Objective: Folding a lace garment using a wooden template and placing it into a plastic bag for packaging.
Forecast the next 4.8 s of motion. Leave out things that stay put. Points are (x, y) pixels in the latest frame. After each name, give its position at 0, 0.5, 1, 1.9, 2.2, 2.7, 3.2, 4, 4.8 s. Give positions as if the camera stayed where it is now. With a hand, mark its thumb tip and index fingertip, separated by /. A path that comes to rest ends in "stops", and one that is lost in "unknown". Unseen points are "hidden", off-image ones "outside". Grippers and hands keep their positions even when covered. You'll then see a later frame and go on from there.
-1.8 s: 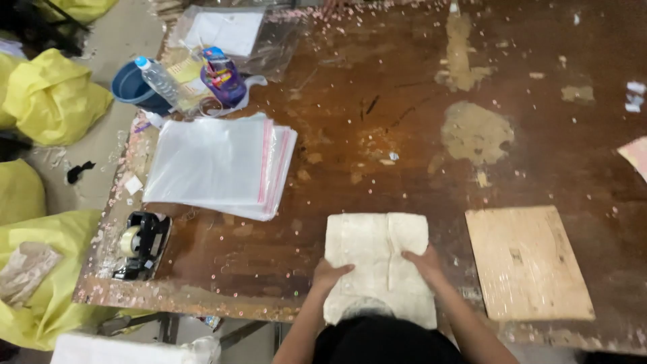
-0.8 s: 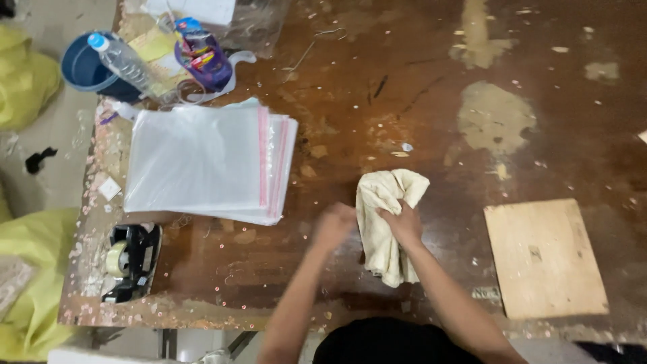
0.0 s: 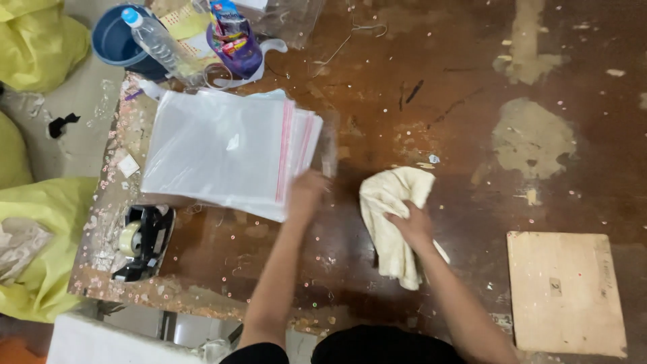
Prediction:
folded cream lace garment: (398, 222) (499, 335) (503, 340) (427, 296) (417, 285) (413, 286) (442, 293) (447, 261) (431, 245)
clear plastic bag: (258, 157) (416, 241) (433, 228) (415, 266) (418, 247) (437, 295) (463, 293) (479, 292) (450, 274)
left hand: (322, 182)/(322, 186) (435, 302)/(430, 290) (458, 267)/(468, 260) (455, 326)/(456, 314) (454, 320)/(457, 308) (465, 357)/(475, 330) (429, 287)/(425, 281) (481, 357)/(480, 340) (461, 360)/(468, 323)
right hand: (387, 213)/(404, 202) (491, 324)/(509, 319) (493, 345)/(506, 329) (426, 289)/(431, 276) (424, 267)/(429, 256) (423, 262)/(429, 253) (431, 271)/(454, 257) (439, 258)/(453, 248) (409, 256)/(441, 231)

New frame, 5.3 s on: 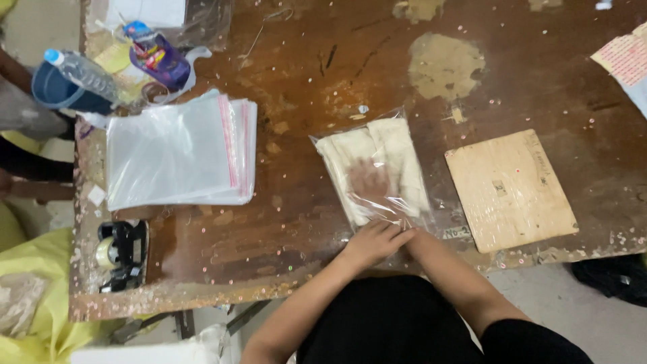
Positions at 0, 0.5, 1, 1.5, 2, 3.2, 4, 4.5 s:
folded cream lace garment: (372, 174) (366, 179) (369, 180) (374, 176) (381, 172) (386, 161) (383, 162) (380, 190)
clear plastic bag: (374, 179) (370, 187) (372, 186) (378, 182) (385, 178) (386, 171) (384, 175) (383, 196)
left hand: (401, 236)/(413, 231) (364, 219)/(350, 212) (361, 204)/(341, 200) (418, 220)/(418, 195) (408, 226)/(405, 201) (387, 253)/(387, 230) (345, 221)/(349, 221) (359, 232)/(348, 221)
right hand: (389, 172)/(375, 158) (364, 218)/(359, 192) (395, 205)/(415, 180) (391, 217)/(376, 216) (401, 234)/(400, 221) (375, 203)/(379, 181) (352, 237)/(355, 236) (389, 272)/(391, 272)

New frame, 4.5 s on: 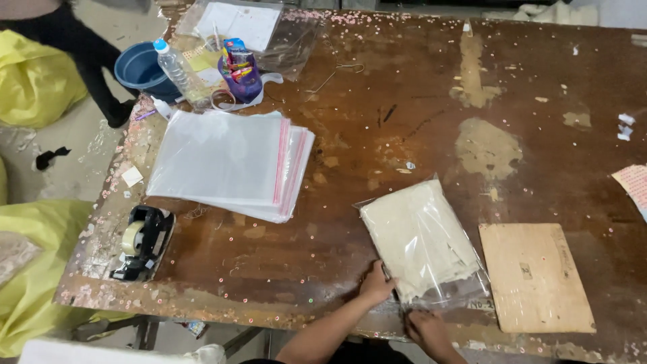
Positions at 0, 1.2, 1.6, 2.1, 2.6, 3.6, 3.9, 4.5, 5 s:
folded cream lace garment: (420, 241) (426, 202) (426, 202) (425, 213) (422, 216) (426, 220) (425, 214) (429, 194) (442, 143)
clear plastic bag: (423, 247) (425, 213) (423, 213) (425, 214) (422, 216) (426, 220) (425, 214) (429, 194) (442, 143)
left hand: (396, 276)/(384, 263) (363, 236)/(366, 220) (358, 260)/(378, 253) (374, 242)/(370, 244) (380, 241)/(375, 246) (424, 219)/(422, 201) (425, 213)/(424, 191) (424, 197)/(421, 181) (419, 203)/(423, 192)
right hand: (408, 325)/(411, 326) (509, 342)/(510, 343) (474, 292)/(459, 267) (469, 261)/(469, 262) (437, 273)/(443, 252) (430, 219)/(441, 203) (424, 215)/(434, 200) (423, 200)/(435, 187) (420, 195)/(425, 184)

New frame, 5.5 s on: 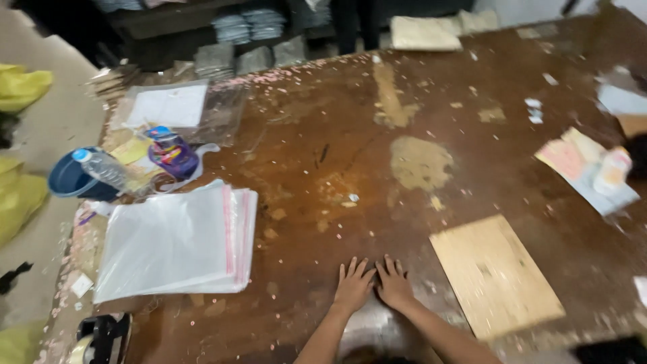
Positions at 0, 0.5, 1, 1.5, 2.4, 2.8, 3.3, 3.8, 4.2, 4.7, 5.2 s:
cream long-sleeved lace garment: hidden hidden outside outside outside outside outside outside outside (345, 251) (338, 86)
left hand: (371, 283)/(373, 270) outside outside outside unknown
right hand: (377, 280)/(377, 261) outside outside outside outside unknown

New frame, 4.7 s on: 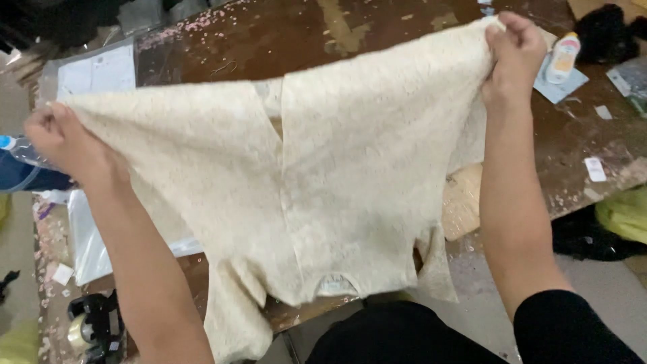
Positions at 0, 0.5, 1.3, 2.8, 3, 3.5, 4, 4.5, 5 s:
cream long-sleeved lace garment: (298, 172) outside (323, 151) (331, 172) (331, 172) (331, 172) (331, 172) (329, 175) (325, 174)
wooden template board: (477, 176) (477, 176) (477, 176) (521, 96) (422, 138) (322, 151) (310, 132) (323, 119) (323, 119)
left hand: (57, 107)/(51, 111) outside (236, 245)/(234, 247) (360, 251)/(363, 232) (327, 227)/(329, 216) (284, 177)/(284, 181) (275, 155)/(271, 154) (240, 271)/(236, 268) (261, 285)/(253, 275)
right hand: (490, 29)/(502, 17) outside (445, 177)/(453, 173) (502, 146)/(537, 142) (432, 151)/(448, 152) (333, 144)/(351, 144) (324, 129)/(335, 114) (299, 178)/(301, 161) (216, 206)/(219, 198)

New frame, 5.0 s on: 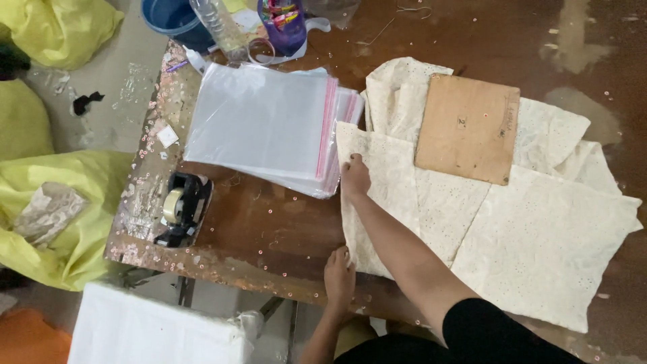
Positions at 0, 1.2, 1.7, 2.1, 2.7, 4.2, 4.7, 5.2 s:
cream long-sleeved lace garment: (475, 197) (498, 179) (517, 201) (520, 207) (519, 208) (520, 184) (526, 214) (514, 214)
left hand: (350, 265)/(347, 251) (424, 275)/(426, 268) (465, 295)/(465, 287) (466, 302)/(470, 291) (431, 285)/(435, 273) (440, 278)/(438, 272) (440, 285)/(452, 271) (432, 291)/(436, 283)
right hand: (349, 165)/(353, 157) (369, 124)/(389, 103) (484, 142)/(493, 151) (483, 205)/(483, 202) (468, 279)/(468, 279) (606, 98)/(609, 104) (628, 210)/outside (489, 286)/(488, 285)

